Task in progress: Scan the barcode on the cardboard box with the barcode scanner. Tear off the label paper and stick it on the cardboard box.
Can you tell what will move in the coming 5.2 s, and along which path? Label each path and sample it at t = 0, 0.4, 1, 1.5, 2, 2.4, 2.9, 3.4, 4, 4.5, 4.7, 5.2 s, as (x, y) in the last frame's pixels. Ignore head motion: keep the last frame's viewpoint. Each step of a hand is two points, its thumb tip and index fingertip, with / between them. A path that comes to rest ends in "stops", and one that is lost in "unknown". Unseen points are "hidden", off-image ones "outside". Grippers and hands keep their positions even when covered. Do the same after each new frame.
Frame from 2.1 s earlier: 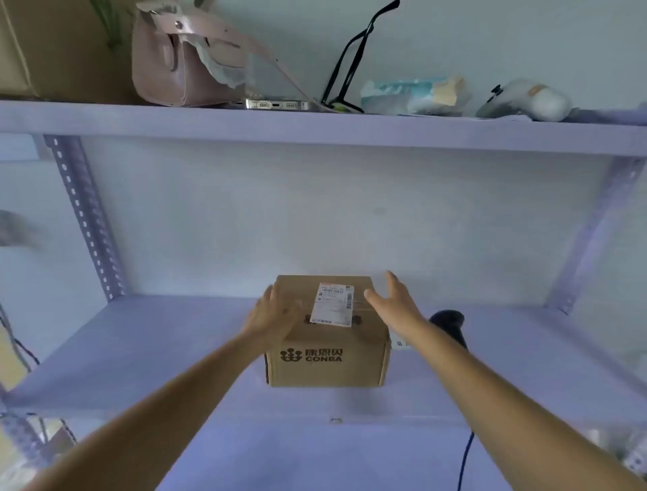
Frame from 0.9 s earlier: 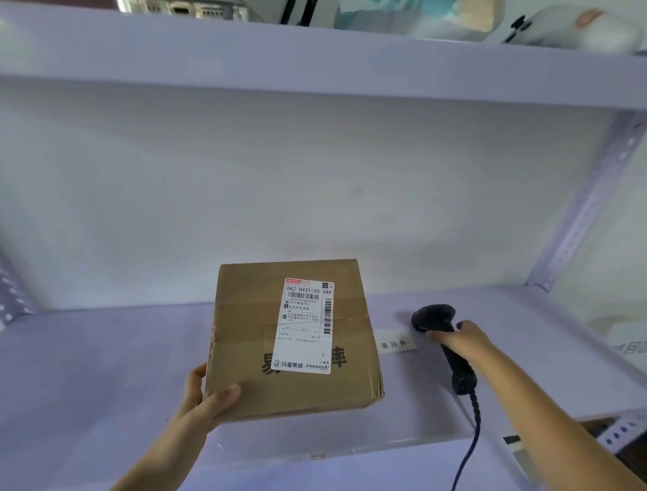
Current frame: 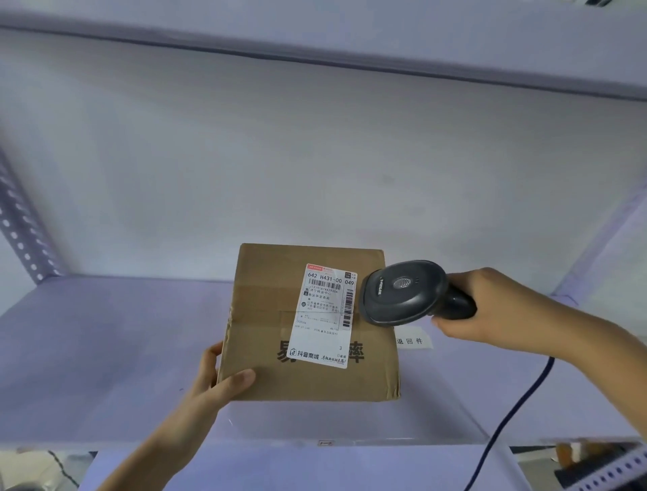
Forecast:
brown cardboard box: (310, 323) (311, 322) (309, 324) (309, 325) (309, 324) (314, 327) (312, 340) stops
black barcode scanner: (420, 295) (416, 303) (485, 295) (478, 343) (487, 328) stops
white printed label sticker: (412, 339) (412, 339) (412, 339) (412, 339) (412, 339) (412, 339) (412, 339) (402, 333) (434, 304) (442, 309) (463, 309) (450, 317)
left hand: (250, 377)/(247, 342) (249, 379)/(247, 343) (245, 378)/(242, 342) (243, 378)/(240, 343) (247, 373)/(246, 344) (252, 363)/(253, 340) (256, 353)/(248, 346) (220, 347)/(213, 321) (340, 341)/(357, 336) (436, 349)/(421, 311) (415, 327)/(418, 330) (432, 337)/(426, 323)
right hand: (433, 317)/(441, 323) (434, 320)/(445, 329) (463, 286)/(468, 288) (458, 332)/(468, 335) (454, 328)/(498, 312) (400, 342)/(397, 327) (404, 338)/(398, 340) (413, 327)/(411, 335) (440, 316)/(437, 307) (446, 318)/(444, 315) (463, 313)/(459, 310) (445, 346)/(441, 323)

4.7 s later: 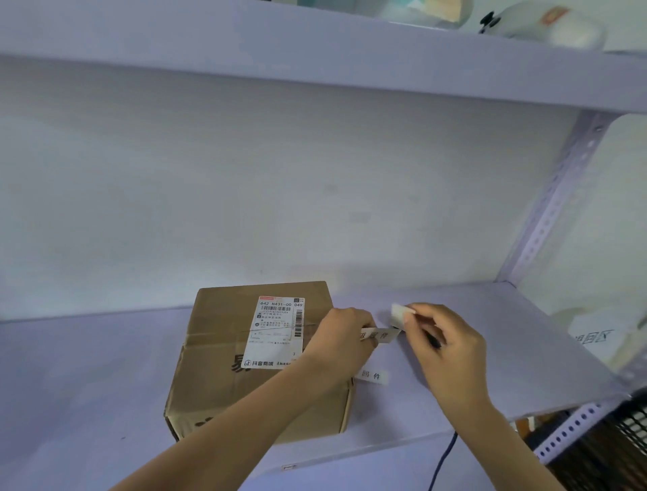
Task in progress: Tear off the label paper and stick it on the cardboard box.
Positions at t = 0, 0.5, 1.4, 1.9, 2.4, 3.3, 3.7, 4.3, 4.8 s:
white printed label sticker: (401, 315) (393, 323) (367, 341) (353, 324) (280, 365) (201, 398) (199, 402) (203, 401) (197, 391)
white printed label sticker: (380, 334) (364, 331) (358, 335) stops
left hand: (367, 334)/(371, 336) (382, 342)/(378, 328) (230, 388)/(251, 380) (280, 373)/(299, 372) (307, 380)/(302, 406) (282, 400)/(293, 400) (274, 389)/(289, 395) (269, 397)/(270, 401) (272, 380)/(278, 386)
right hand: (408, 315)/(404, 313) (396, 349)/(390, 327) (387, 356)/(375, 342) (377, 333)/(381, 322) (319, 359)/(307, 358) (303, 366)/(296, 358) (296, 370)/(287, 361) (282, 392)/(273, 381) (282, 378)/(274, 358)

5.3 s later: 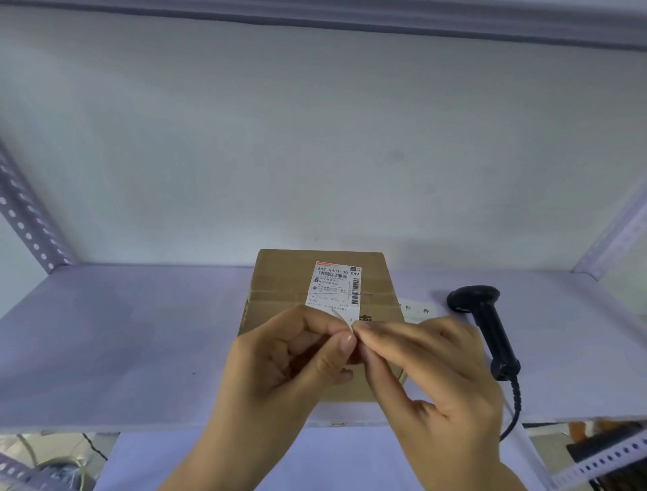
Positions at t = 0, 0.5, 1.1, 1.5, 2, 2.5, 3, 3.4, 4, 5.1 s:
white printed label sticker: (347, 322) (341, 325) (338, 330) (340, 336) (344, 344) (359, 346) (364, 348) (360, 349) (368, 299) (343, 271)
translucent label backing paper: hidden hidden hidden hidden hidden hidden hidden hidden (183, 354) (161, 377)
left hand: (366, 345)/(356, 348) (343, 334)/(352, 344) (333, 338)/(343, 355) (342, 349)/(349, 361) (343, 370)/(352, 369) (357, 369)/(367, 369) (361, 366)/(372, 369) (358, 369)/(366, 372) (160, 350)/(168, 362) (323, 279)/(338, 301)
right hand: (362, 334)/(357, 319) (356, 340)/(346, 327) (353, 346)/(345, 331) (354, 353)/(350, 328) (356, 351)/(351, 341) (373, 354)/(374, 341) (369, 370)/(367, 355) (373, 366)/(363, 353) (411, 299)/(394, 302) (321, 301)/(320, 295)

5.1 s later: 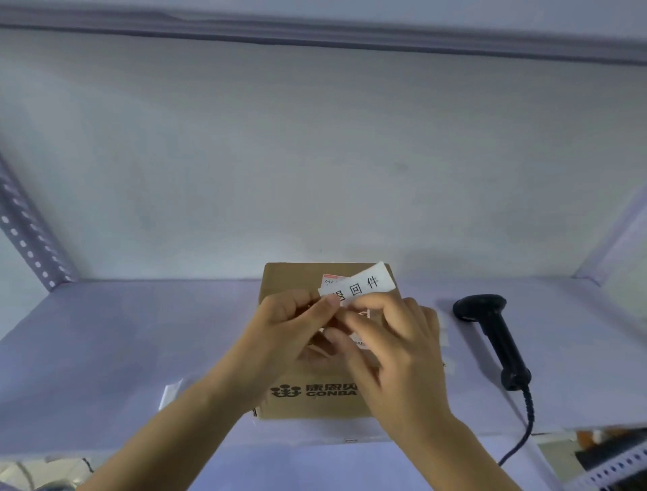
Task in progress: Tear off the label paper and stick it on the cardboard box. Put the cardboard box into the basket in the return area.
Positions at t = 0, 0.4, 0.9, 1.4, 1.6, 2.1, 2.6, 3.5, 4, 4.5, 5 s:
brown cardboard box: (329, 339) (329, 339) (329, 339) (329, 339) (329, 339) (329, 339) (329, 339) (365, 322) outside hidden hidden
white printed label sticker: (358, 286) (339, 283) (334, 262) (333, 265) (333, 265) (332, 266) (330, 267) (377, 229) outside hidden hidden
left hand: (337, 295)/(354, 317) (313, 283)/(312, 306) (316, 263)/(306, 277) (312, 268)/(306, 277) (311, 268)/(305, 277) (322, 277)/(328, 257) (307, 294)/(286, 257) (334, 421)/(276, 271) outside unknown
right hand: (338, 319)/(334, 311) (364, 284)/(368, 300) (349, 261)/(353, 274) (351, 262)/(353, 276) (352, 261)/(355, 272) (342, 275)/(335, 260) (374, 277)/(377, 255) (386, 419)/(461, 301) outside unknown

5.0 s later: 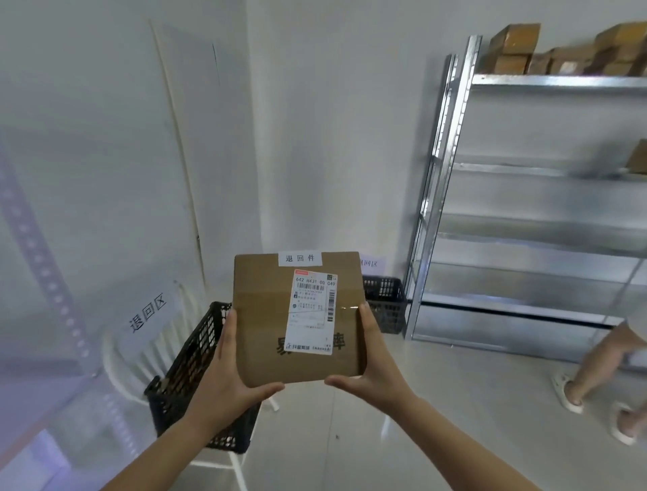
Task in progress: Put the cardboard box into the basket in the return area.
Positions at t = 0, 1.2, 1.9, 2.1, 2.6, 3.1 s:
brown cardboard box: (299, 319) (221, 305) (231, 347) (234, 351) (221, 373) (222, 372)
white printed label sticker: (300, 258) (203, 273) (207, 324) (210, 330) (196, 357) (198, 354)
left hand: (286, 387)/(230, 305) (239, 320)/(185, 311) (249, 349)/(206, 360) (250, 354)/(208, 364) (239, 377)/(200, 395) (236, 376)/(198, 391)
right hand: (322, 376)/(363, 298) (251, 307)/(241, 274) (257, 341)/(236, 309) (259, 345)/(238, 314) (247, 360)/(224, 336) (247, 361)/(225, 339)

